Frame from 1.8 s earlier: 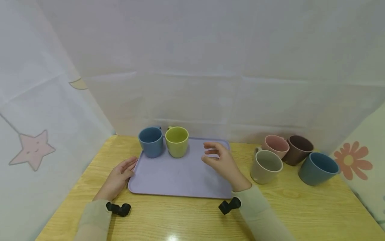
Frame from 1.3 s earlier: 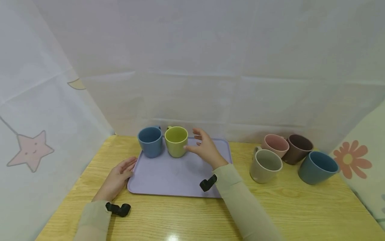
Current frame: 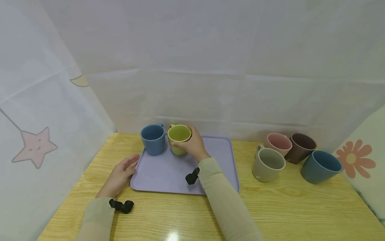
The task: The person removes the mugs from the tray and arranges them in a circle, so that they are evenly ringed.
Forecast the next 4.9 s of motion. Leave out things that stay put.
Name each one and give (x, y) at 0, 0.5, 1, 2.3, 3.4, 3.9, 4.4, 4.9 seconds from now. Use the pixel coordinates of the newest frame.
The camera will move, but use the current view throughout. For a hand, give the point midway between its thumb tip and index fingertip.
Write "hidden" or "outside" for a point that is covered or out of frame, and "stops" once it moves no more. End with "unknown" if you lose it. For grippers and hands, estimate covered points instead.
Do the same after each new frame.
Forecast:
yellow-green mug: (179, 139) (182, 145) (186, 151) (214, 164) (261, 188) (279, 194) (289, 195) (293, 194)
right hand: (174, 135) (177, 140) (181, 146) (210, 159) (260, 181) (279, 187) (289, 188) (295, 185)

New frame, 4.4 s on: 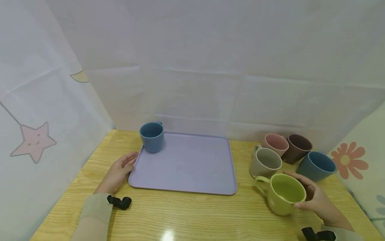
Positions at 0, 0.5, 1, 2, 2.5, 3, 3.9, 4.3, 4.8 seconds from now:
yellow-green mug: (285, 193) (289, 192) (289, 187) stops
right hand: (284, 187) (290, 184) (290, 180) (294, 164) (264, 153) (220, 148) (170, 137) (157, 133) (150, 132)

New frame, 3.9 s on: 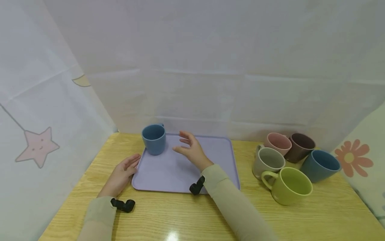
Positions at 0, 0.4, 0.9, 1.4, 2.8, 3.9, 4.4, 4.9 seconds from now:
blue mug: (154, 139) (154, 139) (154, 139) (154, 139) (163, 149) (174, 155) (186, 158) (206, 153)
right hand: (172, 139) (159, 135) (152, 134) (152, 134) (160, 144) (171, 150) (183, 153) (202, 149)

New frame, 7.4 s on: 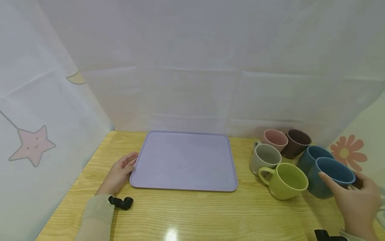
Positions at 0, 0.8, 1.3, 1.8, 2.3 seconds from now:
blue mug: (330, 177) (320, 183) (318, 182) stops
right hand: (332, 172) (322, 178) (321, 177) (318, 177) (317, 177)

